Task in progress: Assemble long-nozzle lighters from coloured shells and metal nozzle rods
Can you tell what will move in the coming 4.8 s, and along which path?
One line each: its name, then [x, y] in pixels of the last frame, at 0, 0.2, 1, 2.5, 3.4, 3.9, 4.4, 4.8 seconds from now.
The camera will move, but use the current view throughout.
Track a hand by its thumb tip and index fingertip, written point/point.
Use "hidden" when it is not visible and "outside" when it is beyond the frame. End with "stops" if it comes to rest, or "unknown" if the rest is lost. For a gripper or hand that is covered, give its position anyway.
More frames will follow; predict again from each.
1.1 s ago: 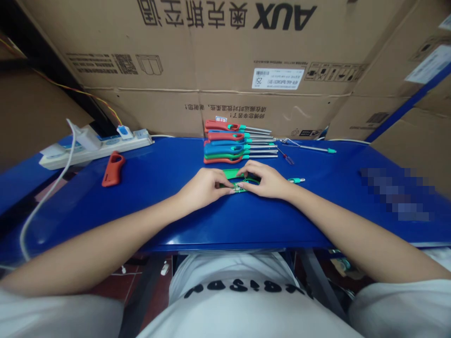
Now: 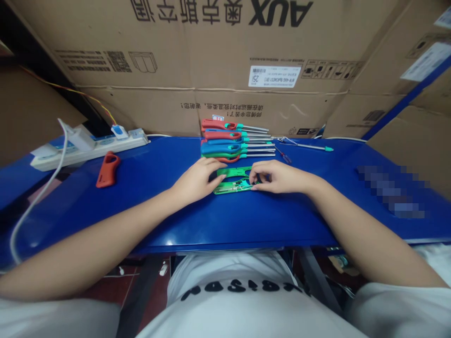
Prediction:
green lighter body with nozzle: [241, 187] [241, 187] [242, 186] [240, 188] [239, 187] [239, 188] [239, 180] [237, 172]
green shell cover: [235, 172] [234, 172] [236, 166] [235, 184] [235, 184] [235, 184] [236, 178] [233, 170]
left hand: [226, 176]/[229, 169] [225, 176]/[225, 169] [223, 167]/[227, 165] [229, 192]/[226, 184] [230, 192]/[228, 182] [230, 192]/[227, 183] [232, 185]/[225, 184] [224, 161]/[226, 171]
right hand: [253, 189]/[252, 186] [253, 189]/[253, 186] [254, 166]/[253, 162] [245, 193]/[241, 180] [245, 191]/[242, 180] [244, 192]/[241, 182] [248, 182]/[249, 185] [251, 176]/[243, 168]

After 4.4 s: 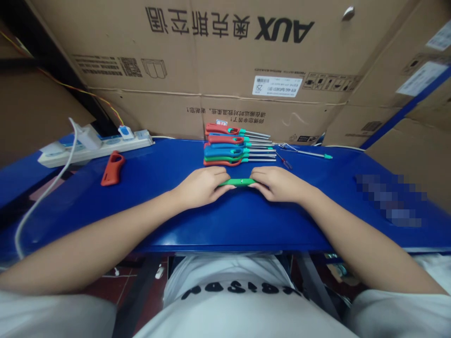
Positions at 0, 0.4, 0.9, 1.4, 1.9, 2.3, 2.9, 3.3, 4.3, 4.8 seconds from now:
green lighter body with nozzle: [241, 183] [239, 176] [241, 170] [242, 176] [242, 178] [244, 186] [248, 194] [254, 199] [252, 195] [252, 195]
green shell cover: [238, 181] [236, 174] [238, 170] [238, 175] [238, 177] [241, 185] [245, 193] [251, 198] [250, 194] [250, 194]
small red screwdriver: [285, 163] hidden hidden hidden hidden hidden [297, 160] [257, 150] [246, 152] [250, 151]
left hand: [234, 188]/[227, 187] [226, 164]/[228, 174] [229, 177]/[234, 170] [232, 183]/[234, 177] [234, 185]/[233, 184] [235, 191]/[237, 186] [227, 199]/[232, 192] [234, 210]/[243, 200] [237, 185]/[236, 182] [231, 171]/[229, 168]
right hand: [250, 186]/[250, 188] [253, 180]/[245, 172] [264, 170]/[261, 159] [255, 177]/[254, 175] [257, 179]/[256, 178] [252, 190]/[259, 187] [295, 160]/[298, 159] [259, 142]/[259, 145] [252, 139]/[252, 147] [264, 130]/[260, 143]

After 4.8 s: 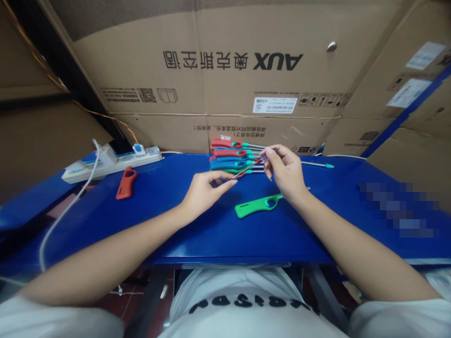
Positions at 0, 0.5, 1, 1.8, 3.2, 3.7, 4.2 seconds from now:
green lighter body with nozzle: [258, 206] [258, 206] [257, 206] [248, 210] [246, 209] [245, 209] [249, 208]
green shell cover: [256, 205] [256, 205] [255, 205] [247, 210] [245, 209] [245, 209] [248, 208]
small red screwdriver: [254, 164] [253, 165] [253, 178] [244, 188] [249, 187] stops
left hand: [237, 182]/[234, 180] [237, 185]/[233, 187] [247, 208]/[244, 205] [244, 220]/[241, 209] [247, 214]/[246, 209] stops
right hand: [266, 146]/[263, 156] [264, 151]/[263, 159] [251, 172]/[245, 157] [241, 187]/[229, 171] [237, 191]/[227, 172] [238, 188]/[226, 175] [243, 181]/[227, 172]

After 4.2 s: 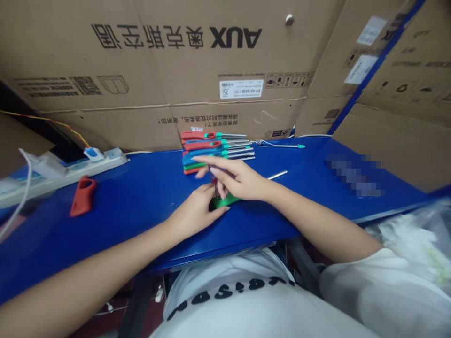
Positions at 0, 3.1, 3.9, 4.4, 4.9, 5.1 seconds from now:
green lighter body with nozzle: [228, 200] [137, 172] stops
green shell cover: [227, 200] [134, 173] stops
small red screwdriver: [215, 183] [263, 142] [266, 156] stops
red shell half: [83, 196] [75, 189] [225, 190] [235, 209] [234, 210] [234, 207]
red shell half: hidden hidden [223, 185] [225, 193] [231, 190] [230, 190]
left hand: [226, 206]/[224, 200] [77, 195]/[62, 201] [216, 195]/[215, 180] [215, 194]/[218, 180] [229, 225]/[216, 212] [223, 218]/[214, 209]
right hand: [211, 174]/[195, 167] [260, 146]/[260, 144] [236, 190]/[241, 185] [239, 197]/[248, 195] [280, 150]/[280, 145] [282, 150]/[283, 149]

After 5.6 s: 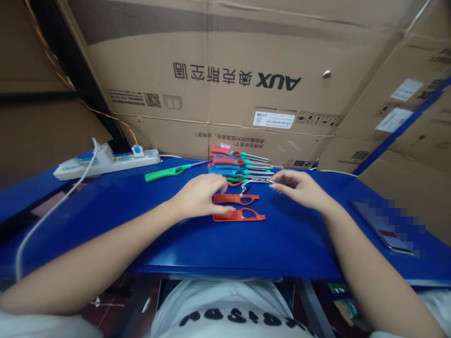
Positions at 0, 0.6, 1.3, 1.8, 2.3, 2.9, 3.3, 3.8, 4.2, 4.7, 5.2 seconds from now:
metal nozzle rod with wires: [266, 181] [266, 202] [271, 210] [268, 210] [264, 213] [261, 213] [261, 214] [255, 213] stops
left hand: [232, 211]/[222, 197] [238, 199]/[240, 191] [240, 211]/[243, 212] [239, 210]/[241, 212] [237, 208]/[239, 208] [238, 208]/[238, 209] [237, 207]/[238, 209] [235, 207]/[237, 208] [233, 207]/[237, 208] [235, 207]/[236, 209] [233, 209]/[236, 214]
right hand: [271, 186]/[273, 184] [268, 203]/[266, 209] [269, 214]/[268, 215] [267, 212]/[267, 215] [271, 212]/[271, 218] [270, 212]/[271, 218] [268, 213]/[271, 219] [250, 216]/[252, 214] stops

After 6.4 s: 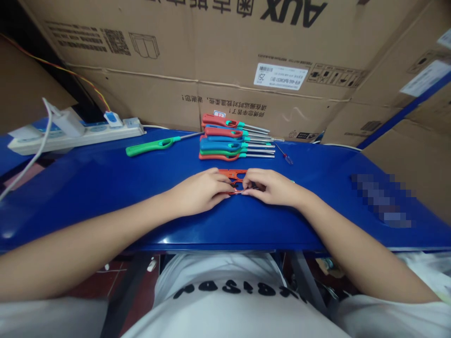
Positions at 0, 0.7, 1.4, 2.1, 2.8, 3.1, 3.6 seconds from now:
metal nozzle rod with wires: [247, 192] [248, 191] [247, 193] [246, 192] [251, 188] [251, 188] [265, 182]
right hand: [244, 192]/[246, 191] [243, 192]/[248, 188] [245, 191]/[245, 192] [247, 193]/[241, 194] [255, 190]/[247, 190] [256, 191]/[245, 193] [266, 162]/[260, 162]

